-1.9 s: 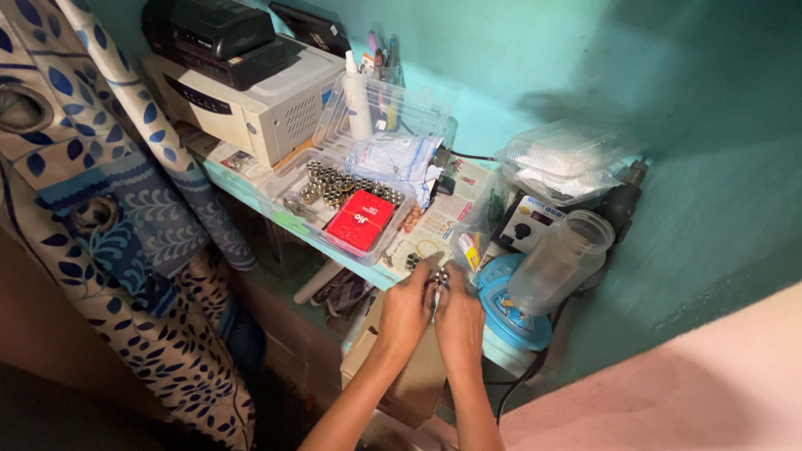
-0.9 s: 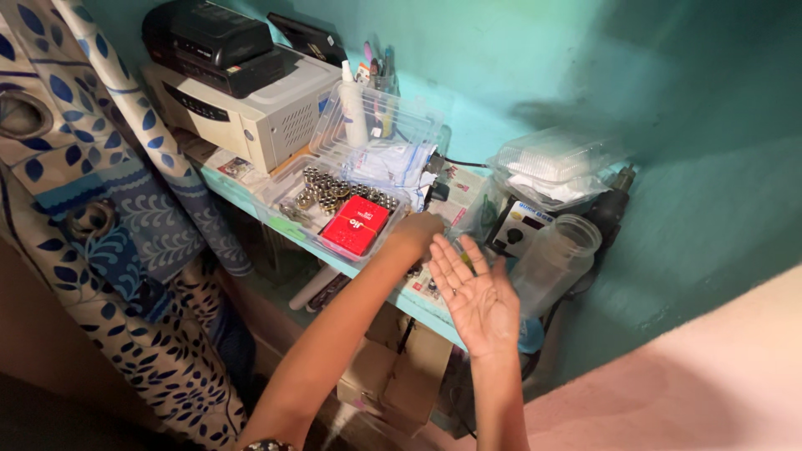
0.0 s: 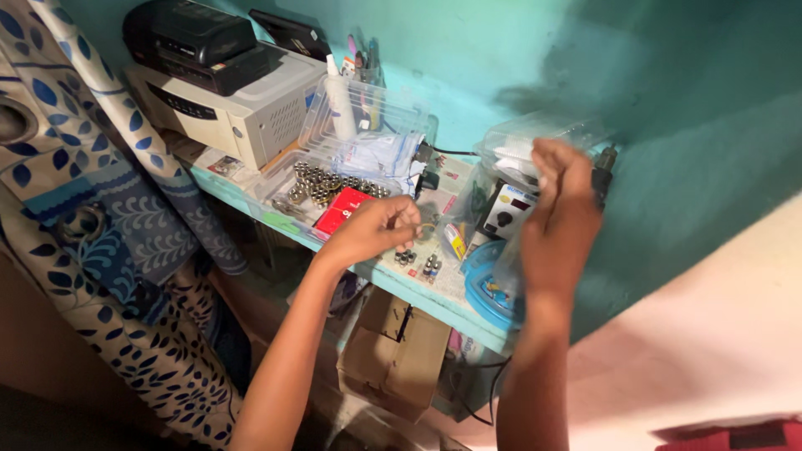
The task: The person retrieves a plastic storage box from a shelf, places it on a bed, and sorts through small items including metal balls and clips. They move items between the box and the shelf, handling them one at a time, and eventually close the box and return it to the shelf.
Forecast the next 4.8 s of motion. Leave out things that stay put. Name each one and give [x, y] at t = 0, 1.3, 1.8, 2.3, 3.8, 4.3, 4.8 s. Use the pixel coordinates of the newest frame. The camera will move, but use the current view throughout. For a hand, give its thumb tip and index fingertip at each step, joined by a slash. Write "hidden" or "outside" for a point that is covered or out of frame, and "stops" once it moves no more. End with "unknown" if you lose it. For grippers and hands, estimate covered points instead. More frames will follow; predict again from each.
thin yellow rubber band: [426, 222] [393, 349] [397, 335] [399, 335] [390, 241] [391, 242] [392, 248]
left hand: [414, 235]/[414, 232] [392, 378]/[387, 358] [383, 351]/[387, 339] [386, 339]/[396, 331] [388, 254]/[383, 250] stops
right hand: [548, 185]/[539, 157] [451, 303]/[442, 317] [411, 345]/[394, 319] [402, 343]/[397, 321] [397, 229]/[408, 235] [401, 240]/[409, 236] [411, 254]/[401, 238]

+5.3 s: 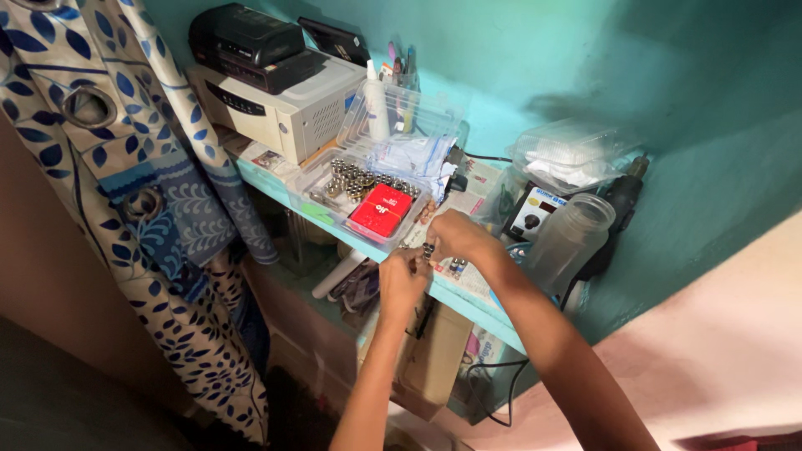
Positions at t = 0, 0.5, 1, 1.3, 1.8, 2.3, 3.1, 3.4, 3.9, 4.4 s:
bundle of metal connectors: [427, 251] [434, 249] [432, 249] [435, 251] [435, 248] [435, 250] [433, 230] [371, 177] [319, 157] [328, 153]
left hand: [421, 257]/[421, 249] [422, 265]/[430, 255] [421, 264]/[431, 259] [422, 265]/[433, 255] [421, 266]/[431, 257] [424, 262]/[429, 248] [393, 253]/[383, 236] [316, 228]/[309, 222] [275, 190]/[277, 191] [302, 172]/[300, 167]
right hand: [439, 261]/[433, 241] [440, 259]/[435, 246] [443, 258]/[440, 248] [449, 254]/[439, 247] [444, 247]/[435, 247] [449, 242]/[432, 240] [432, 249]/[426, 228] [387, 204]/[374, 182] [348, 193]/[330, 176] [352, 190]/[359, 174]

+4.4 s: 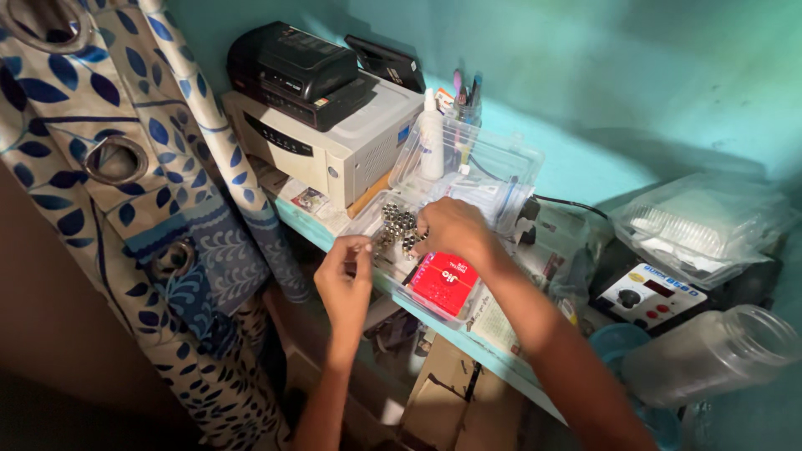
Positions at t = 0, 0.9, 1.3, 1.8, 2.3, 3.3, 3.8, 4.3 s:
left hand: [369, 246]/[368, 241] [394, 251]/[403, 241] [408, 254]/[412, 241] [530, 369]/[532, 335] [509, 373]/[508, 346] [485, 384]/[479, 351] [540, 388]/[522, 330] outside
right hand: [420, 256]/[426, 234] [416, 259]/[421, 238] [444, 234]/[448, 221] [576, 344]/[566, 324] [556, 370]/[554, 347] [516, 395]/[529, 350] [595, 410]/[654, 359] outside

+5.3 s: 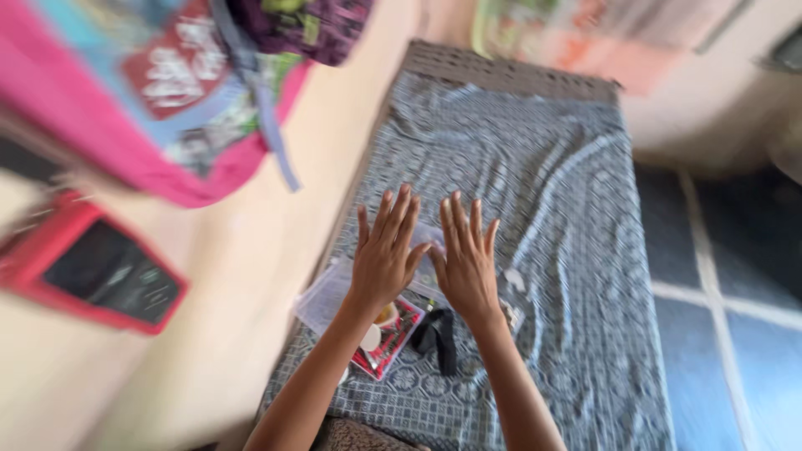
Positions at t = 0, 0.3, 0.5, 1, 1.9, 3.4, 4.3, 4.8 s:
thin yellow rubber band: hidden hidden hidden hidden [389, 296] [237, 370] outside outside
left hand: [428, 242]/[414, 198] [416, 295]/[418, 275] [386, 312]/[391, 310] [380, 315]/[380, 315] [385, 296]/[383, 294] [224, 406]/[245, 370] outside outside
right hand: [431, 245]/[447, 202] [444, 295]/[456, 270] [432, 325]/[435, 307] [413, 331]/[413, 318] [404, 301]/[403, 295] [264, 382]/[217, 354] outside outside

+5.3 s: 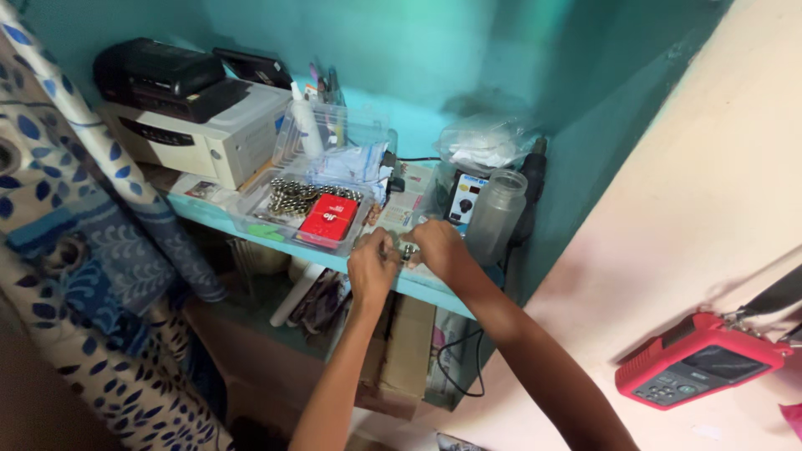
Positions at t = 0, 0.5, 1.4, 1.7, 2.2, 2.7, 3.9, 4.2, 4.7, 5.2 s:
bundle of metal connectors with blue tips: [409, 252] [404, 255] [405, 253] [405, 251] [404, 258] [409, 258] [394, 230] [352, 192] [272, 164] [261, 187]
left hand: [390, 253]/[386, 245] [393, 253]/[395, 248] [406, 250]/[401, 255] [404, 248]/[400, 250] [399, 252]/[396, 254] [403, 252]/[400, 254] [363, 243]/[368, 236] [279, 224]/[281, 219] [220, 216]/[218, 215] [216, 203]/[214, 204]
right hand: [414, 263]/[405, 236] [407, 269]/[403, 252] [408, 267]/[414, 250] [407, 261]/[410, 248] [412, 262]/[416, 256] [415, 255]/[411, 237] [392, 244]/[386, 235] [346, 202]/[341, 195] [272, 176]/[264, 167] [265, 197]/[258, 185]

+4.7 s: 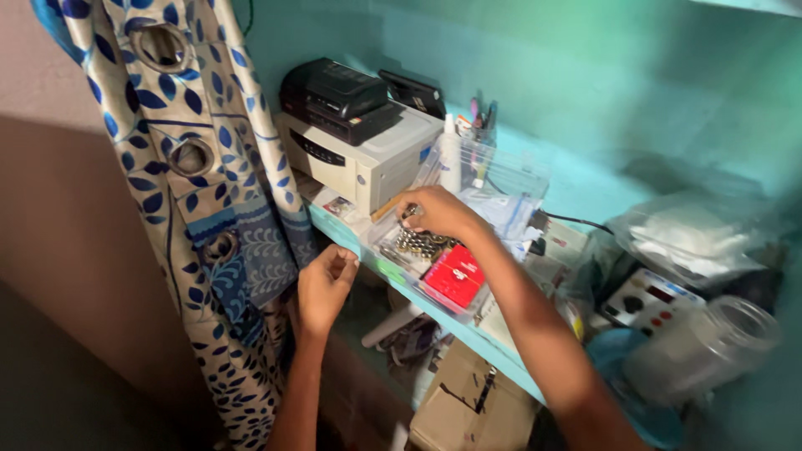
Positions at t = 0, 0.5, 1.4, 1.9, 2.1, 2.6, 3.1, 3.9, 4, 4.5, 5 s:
bundle of metal connectors with blue tips: [411, 213] [391, 226] [398, 232] [398, 227] [394, 224] [388, 225] hidden hidden hidden hidden hidden
clear plastic jar: [699, 351] [699, 351] [699, 351] [699, 351] [699, 351] [699, 351] [699, 351] [670, 330] [631, 322] [558, 322] [562, 309]
left hand: [352, 260]/[350, 259] [349, 242]/[348, 242] [357, 241]/[353, 236] [356, 239]/[354, 235] [356, 240]/[355, 233] [361, 219]/[361, 224] [427, 247]/[439, 250] [598, 344]/[596, 285] [599, 356]/[595, 273] [549, 341]/[545, 283] [579, 346]/[550, 290]
right hand: [407, 224]/[402, 214] [393, 236]/[389, 222] [403, 234]/[398, 227] [400, 224]/[396, 220] [400, 220]/[396, 216] [398, 231]/[394, 222] [463, 248]/[469, 224] [653, 336]/[717, 296] [617, 351]/[698, 292] [570, 364]/[601, 316] [678, 330]/[696, 311]

